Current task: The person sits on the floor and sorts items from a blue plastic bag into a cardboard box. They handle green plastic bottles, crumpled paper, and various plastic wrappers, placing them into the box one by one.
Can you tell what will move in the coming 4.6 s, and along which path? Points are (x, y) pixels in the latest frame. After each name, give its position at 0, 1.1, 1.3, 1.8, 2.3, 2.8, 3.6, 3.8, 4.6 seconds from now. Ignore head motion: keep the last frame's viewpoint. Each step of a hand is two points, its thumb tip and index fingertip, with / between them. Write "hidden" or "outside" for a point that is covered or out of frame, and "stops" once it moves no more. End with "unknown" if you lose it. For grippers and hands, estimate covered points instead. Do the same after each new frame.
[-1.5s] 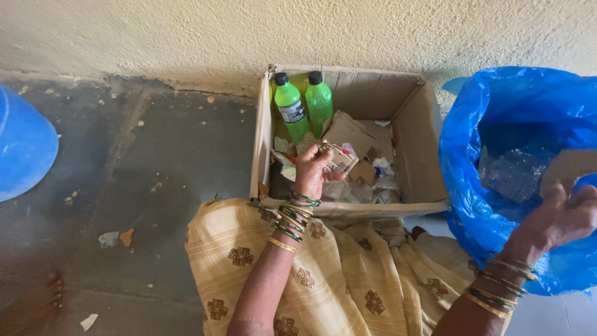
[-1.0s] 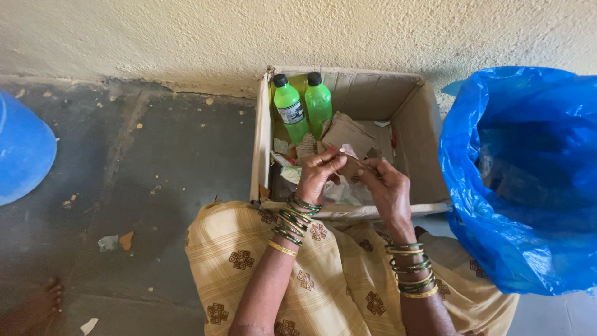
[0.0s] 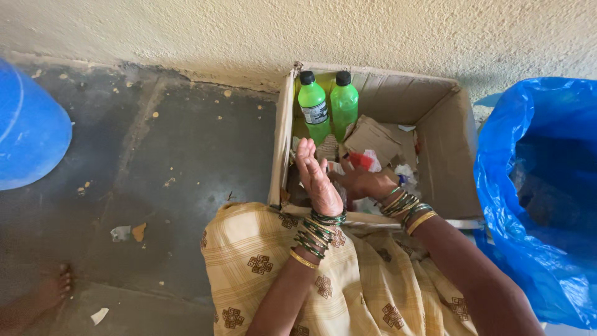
pink and white Activ wrapper: hidden (389, 151) (392, 146) (356, 125) (361, 131) (382, 131) (360, 130) (354, 131) (350, 128)
crumpled white paper strip: hidden hidden hidden (392, 150) (416, 159) (408, 167) (411, 156) (410, 157) (424, 159)
silver foil wrapper: hidden hidden hidden hidden (377, 161) (386, 152) (367, 150) (364, 149) (370, 153)
translucent pouch with green label: hidden (410, 114) (420, 107) (332, 146) (332, 151) (347, 150) (337, 155) (332, 158) (325, 155)
left hand: (306, 159)/(305, 140) (342, 150)/(336, 139) (373, 160)/(365, 144) (368, 149)/(369, 144) (370, 151)/(370, 144) (385, 157)/(376, 143) (374, 154)/(358, 139) (370, 152)/(354, 139) (366, 151)/(355, 141)
right hand: (351, 206)/(329, 174) (410, 164)/(406, 157) (416, 155)/(424, 150) (393, 186)/(398, 154) (435, 167)/(435, 156) (413, 167)/(414, 162) (440, 161)/(432, 155) (424, 165)/(429, 158) (448, 164)/(456, 160)

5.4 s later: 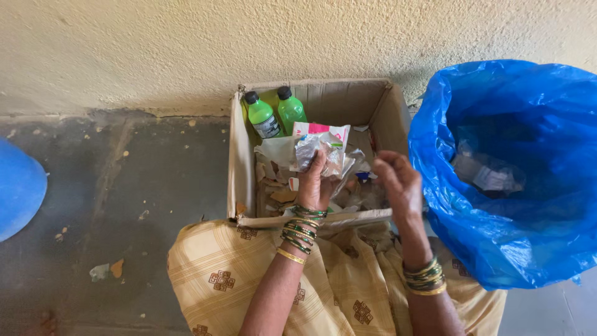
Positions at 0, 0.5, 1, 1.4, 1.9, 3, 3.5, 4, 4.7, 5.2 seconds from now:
pink and white Activ wrapper: (322, 133) (340, 138) (333, 136) (347, 147) hidden (364, 163) (337, 171) (355, 172) (354, 172) (350, 170)
clear plastic bag: (347, 170) (356, 179) (443, 159) (488, 161) (490, 165) (490, 165) (490, 165) (490, 165) hidden hidden
silver foil wrapper: (313, 152) (325, 151) (338, 164) (343, 168) (357, 167) (483, 172) (477, 161) stops
translucent pouch with green label: (280, 151) (291, 143) (300, 144) (310, 138) (337, 135) (337, 150) (366, 157) (391, 162) (475, 170) (507, 170)
left hand: (320, 154)/(326, 146) (330, 155)/(334, 148) (334, 162)/(337, 150) (338, 166)/(329, 148) (335, 160)/(341, 154) (340, 163)/(343, 156) (359, 182)/(360, 171) (364, 187)/(366, 186) (353, 172)/(354, 179) (352, 172)/(352, 176)
right hand: (384, 164)/(382, 158) (375, 170)/(376, 165) (479, 173)/(486, 167) (495, 179)/(510, 171) (344, 199)/(352, 166) (504, 178)/(527, 170) (379, 177)/(383, 167) (406, 169)/(408, 174) (498, 182)/(505, 172) (501, 190)/(535, 172)

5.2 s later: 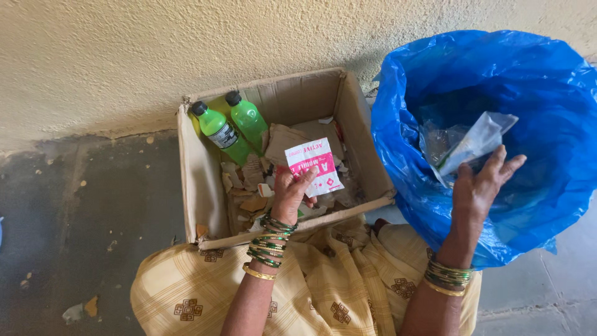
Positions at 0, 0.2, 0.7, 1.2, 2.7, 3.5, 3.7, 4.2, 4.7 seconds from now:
pink and white Activ wrapper: (313, 167) (316, 167) (367, 163) (450, 176) stops
white bubble wrap piece: hidden hidden hidden hidden hidden (311, 139) (306, 142) (382, 129) (439, 130)
yellow and white wrapper: hidden hidden hidden hidden hidden (289, 148) (291, 154) (266, 151) (272, 152)
crumpled clear plastic film: hidden hidden hidden hidden hidden (278, 100) (281, 106) (247, 105) (251, 105)
left hand: (314, 170)/(316, 173) (317, 174)/(319, 175) (303, 168)/(315, 162) (271, 165)/(256, 148) (326, 213)/(330, 192) (287, 138)/(289, 128) (288, 141)/(291, 131) (261, 140)/(267, 133) (268, 141)/(273, 134)
right hand: (472, 166)/(504, 143) (435, 162)/(449, 143) (391, 166)/(393, 158) (438, 166)/(442, 156) (365, 173)/(365, 161) (347, 165)/(350, 146) (321, 176)/(329, 139) (406, 150)/(403, 133) (350, 168)/(354, 148)

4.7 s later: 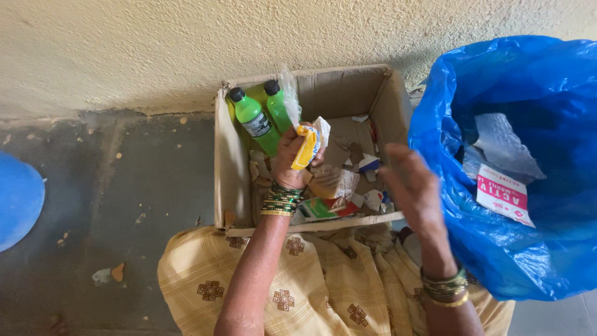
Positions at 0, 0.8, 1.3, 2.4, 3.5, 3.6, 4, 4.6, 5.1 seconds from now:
brown translucent wrapper: (332, 182) (330, 177) (472, 134) (524, 142) stops
yellow and white wrapper: (306, 147) (287, 138) (303, 143) (350, 185) (358, 171) (369, 169) (392, 162) (461, 168) (530, 173)
crumpled clear plastic film: (290, 96) (264, 103) (271, 103) (352, 118) (340, 110) (327, 111) (332, 111) (355, 113) (377, 149)
left hand: (303, 135)/(309, 129) (283, 126)/(290, 120) (298, 129)/(303, 122) (353, 173)/(353, 167) (340, 146)/(345, 151) (337, 143)/(342, 151) (338, 142)/(342, 145) (349, 155)/(346, 152) (368, 177)/(363, 166)
right hand: (388, 173)/(394, 152) (353, 187)/(353, 180) (483, 163)/(486, 155) (383, 163)/(378, 163) (369, 175)/(375, 180) (379, 170)/(388, 179) (404, 163)/(404, 162) (495, 162)/(509, 144) (377, 172)/(377, 157)

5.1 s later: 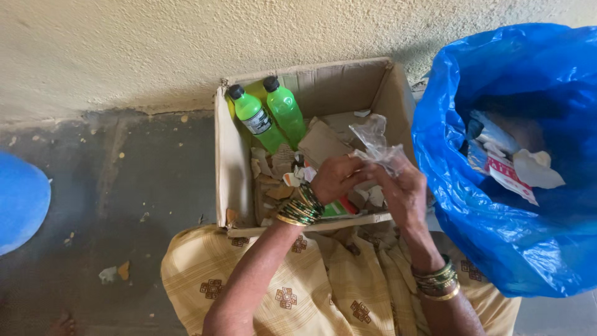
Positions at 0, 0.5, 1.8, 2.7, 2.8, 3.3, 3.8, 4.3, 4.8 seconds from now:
crumpled clear plastic film: (377, 145) hidden (506, 136) hidden hidden hidden hidden hidden hidden
white bubble wrap piece: hidden hidden hidden (357, 142) (355, 144) (355, 155) (340, 164) (499, 104) (491, 141)
green and white wrapper: (333, 209) (333, 209) (346, 202) (313, 113) (317, 113) (331, 117) (322, 116) (317, 112) (328, 119)
red card scrap: (348, 204) (348, 204) (359, 181) (327, 99) (336, 103) (351, 109) (340, 110) (335, 108) (349, 119)
white paper scrap: hidden hidden hidden (291, 131) (295, 131) (303, 134) (293, 134) (288, 130) (298, 137)
left hand: (368, 173)/(364, 162) (324, 189)/(332, 149) (337, 196)/(340, 194) (314, 149)/(310, 134) (316, 151)/(314, 136) (319, 152)/(320, 141) (326, 150)/(333, 148) (318, 142)/(319, 135) (326, 148)/(322, 136)
right hand: (377, 168)/(377, 153) (566, 186)/(553, 177) (477, 150)/(487, 135) (381, 166)/(396, 134) (371, 167)/(389, 131) (341, 179)/(346, 172) (340, 184)/(339, 175) (477, 146)/(479, 141) (333, 189)/(351, 165)

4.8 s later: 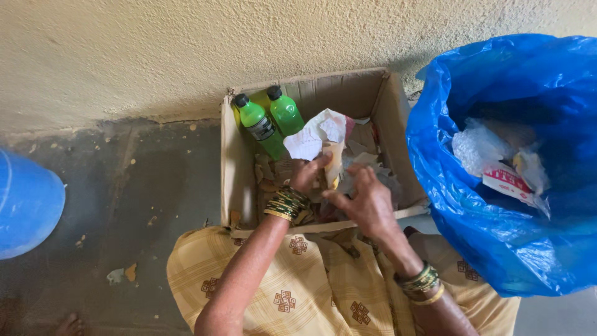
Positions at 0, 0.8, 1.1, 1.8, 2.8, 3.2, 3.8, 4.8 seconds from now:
yellow wrapper: (333, 166) (488, 150) (475, 169) stops
small brown cardboard scrap: hidden hidden (352, 178) (392, 169) (500, 173) stops
green and white wrapper: (330, 125) (336, 127) (326, 123) (323, 121) (369, 159) (376, 166) (414, 146) (528, 153)
red card scrap: (349, 125) (359, 126) (347, 121) (346, 121) hidden hidden (352, 156) (339, 144)
white paper scrap: (303, 144) (304, 142) (295, 141) (286, 141) (325, 149) (333, 149) (349, 186) (360, 197)
corrugated cardboard piece: hidden (338, 166) (334, 163) (330, 162) (342, 196) (341, 197) (328, 190) (323, 173)
left hand: (330, 155)/(326, 143) (329, 152)/(326, 140) (322, 149)/(319, 138) (316, 144)/(319, 137) (347, 178)/(345, 156) (347, 181)/(347, 157) (332, 169)/(332, 156) (322, 155)/(316, 143)
right hand: (335, 193)/(353, 170) (499, 153)/(505, 152) (369, 177)/(378, 164) (409, 166)/(408, 153) (388, 162)/(390, 159) (414, 160)/(407, 154) (464, 153)/(460, 153) (523, 160)/(536, 150)

